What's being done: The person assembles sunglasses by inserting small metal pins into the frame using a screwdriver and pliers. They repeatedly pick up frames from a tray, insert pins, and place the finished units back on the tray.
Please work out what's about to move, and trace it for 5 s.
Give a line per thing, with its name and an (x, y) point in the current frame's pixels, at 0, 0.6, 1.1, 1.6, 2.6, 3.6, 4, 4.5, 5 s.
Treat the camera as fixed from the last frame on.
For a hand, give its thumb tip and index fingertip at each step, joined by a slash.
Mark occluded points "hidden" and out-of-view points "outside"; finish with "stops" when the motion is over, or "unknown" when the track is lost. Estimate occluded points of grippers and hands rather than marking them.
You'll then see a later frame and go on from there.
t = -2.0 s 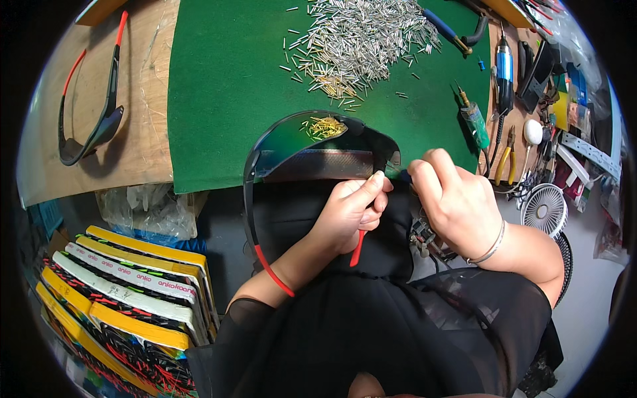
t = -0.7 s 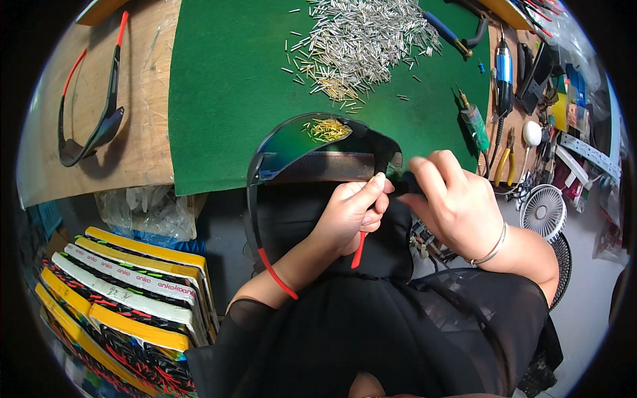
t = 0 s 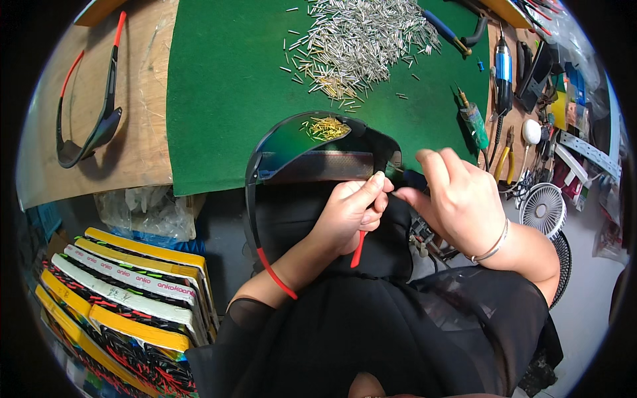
black sunglasses with red tips: (306, 149) (307, 149) (307, 149) (306, 149) hidden (305, 148) (316, 169) (322, 198) (332, 209)
blue and brass screwdriver: (418, 181) (420, 182) (419, 182) (422, 179) (422, 176) (424, 178) (423, 187) (424, 203) (420, 203)
right hand: (417, 187)/(432, 178) (423, 186)/(434, 183) (421, 189)/(432, 180) (429, 190)/(434, 184) (422, 187)/(436, 182) (418, 190)/(436, 184) (417, 198)/(432, 186) (411, 204)/(426, 194) (411, 208)/(421, 193)

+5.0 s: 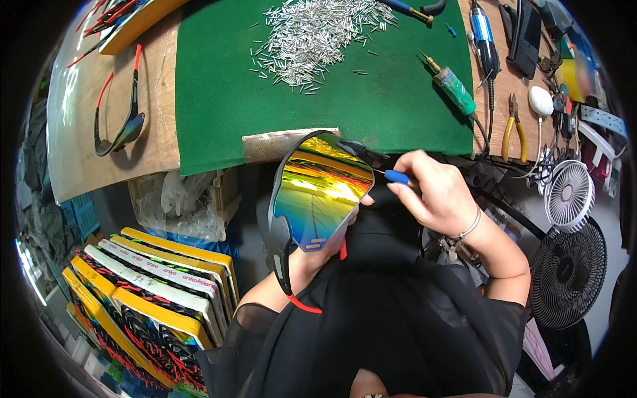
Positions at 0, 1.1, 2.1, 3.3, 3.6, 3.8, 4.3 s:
black sunglasses with red tips: (318, 192) (272, 178) (313, 212) (325, 160) (332, 184) (322, 179) (319, 153)
blue and brass screwdriver: (406, 181) (383, 69) stops
yellow-handled pliers: (515, 128) (509, 163) (387, 199) (516, 113) stops
green corded tool with brass tip: (453, 88) (453, 88) (453, 88) (446, 83) (464, 97) (396, 104) (413, 113)
left hand: (351, 180)/(361, 182) (335, 153)/(350, 155) (325, 164)/(335, 169) (356, 173)/(367, 174) (352, 185)/(363, 183) (340, 181)/(350, 175) (353, 175)/(362, 167)
right hand: (394, 186)/(403, 168) (489, 168)/(504, 164) (385, 212)/(393, 201) (450, 81)/(459, 63) (449, 104)/(453, 80) (386, 117)/(382, 79) (410, 126)/(406, 90)

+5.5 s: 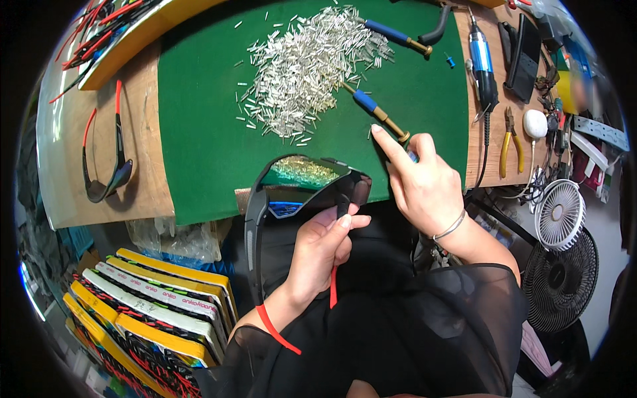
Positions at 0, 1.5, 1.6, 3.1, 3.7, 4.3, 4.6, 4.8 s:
black sunglasses with red tips: (299, 192) (306, 175) (309, 175) (306, 169) (372, 192) (326, 249) (306, 241) (245, 232)
green corded tool with brass tip: (412, 157) (392, 206) (392, 206) (417, 115) (445, 128) stops
left hand: (347, 214)/(358, 208) (345, 207)/(360, 200) (345, 206)/(360, 200) (352, 210)/(362, 200) (356, 221)/(363, 204) (311, 203)/(318, 181) (291, 205)/(295, 172) (206, 206)/(203, 181)
right hand: (397, 166)/(382, 134) (394, 216)/(365, 199) (394, 215)/(365, 198) (418, 120)/(418, 85) (371, 183)/(361, 169) (347, 192)/(345, 160) (327, 169)/(319, 141) (334, 184)/(324, 153)

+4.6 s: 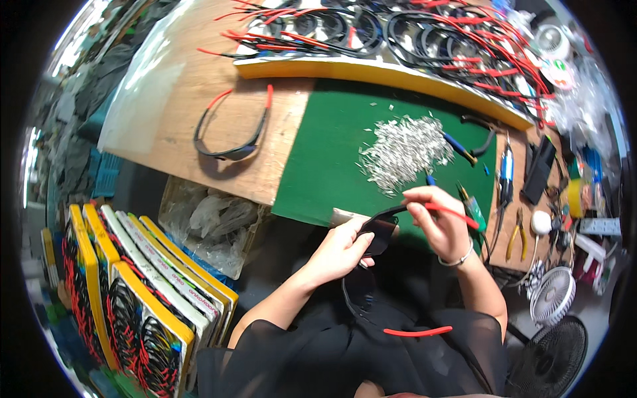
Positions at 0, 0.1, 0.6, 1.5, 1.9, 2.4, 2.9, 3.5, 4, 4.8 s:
black sunglasses with red tips: (368, 261) (322, 241) (215, 148) (215, 150) (191, 51) outside outside outside stops
black sunglasses with red tips: (231, 150) (231, 150) (231, 150) (222, 160) (191, 59) outside outside outside stops
black sunglasses with red tips: hidden hidden outside outside outside hidden hidden (283, 1) outside (235, 107)
black sunglasses with red tips: hidden hidden outside outside outside hidden hidden outside outside (220, 126)
left hand: (367, 233)/(374, 214) (303, 211)/(305, 194) (198, 140)/(193, 149) (209, 152)/(202, 141) (196, 51)/(197, 38) outside outside (287, 19)/(280, 17) outside (204, 144)/(208, 124)
right hand: (408, 211)/(408, 193) (402, 226)/(403, 205) (409, 231)/(408, 228) (422, 176)/(421, 168) (351, 13)/(363, 4) (366, 27)/(370, 5) (351, 6)/outside (353, 11)/(345, 6) (346, 8)/(340, 8) (379, 82)/(366, 54)

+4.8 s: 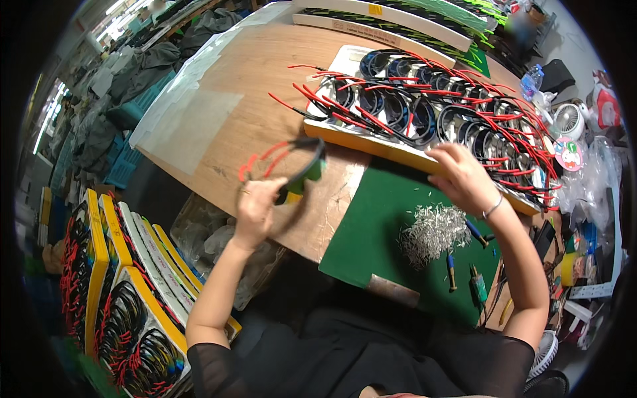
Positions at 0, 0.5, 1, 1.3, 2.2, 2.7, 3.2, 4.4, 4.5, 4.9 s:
black sunglasses with red tips: (307, 167) (314, 185) stops
black sunglasses with red tips: (289, 181) (258, 135) (410, 335) (406, 324) (381, 281) (376, 281) (376, 283) (381, 286) stops
blue and brass screwdriver: (451, 270) (451, 270) (451, 270) (451, 270) (452, 264) (453, 309) (439, 314) stops
left hand: (271, 194)/(281, 178) (239, 179)/(240, 169) (391, 334)/(402, 337) (384, 317)/(396, 311) (413, 310)/(417, 320) stops
right hand: (434, 179)/(430, 154) (449, 271)/(451, 251) (445, 313)/(430, 323) (461, 336)/(458, 333) (449, 270)/(459, 262) (449, 308)/(451, 305) (437, 315)/(437, 312) (438, 311)/(437, 314) (438, 312)/(436, 315) (437, 311)/(432, 314)

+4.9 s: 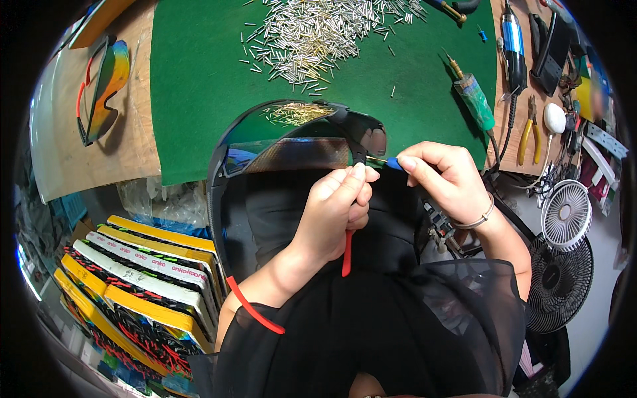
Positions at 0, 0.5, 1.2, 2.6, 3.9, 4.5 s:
blue and brass screwdriver: (403, 164) (405, 165) (411, 167) stops
right hand: (403, 161)/(398, 164) (403, 162)/(399, 164) (404, 173)/(406, 160) (399, 177)/(417, 161) (400, 178)/(419, 168) (402, 177)/(420, 167)

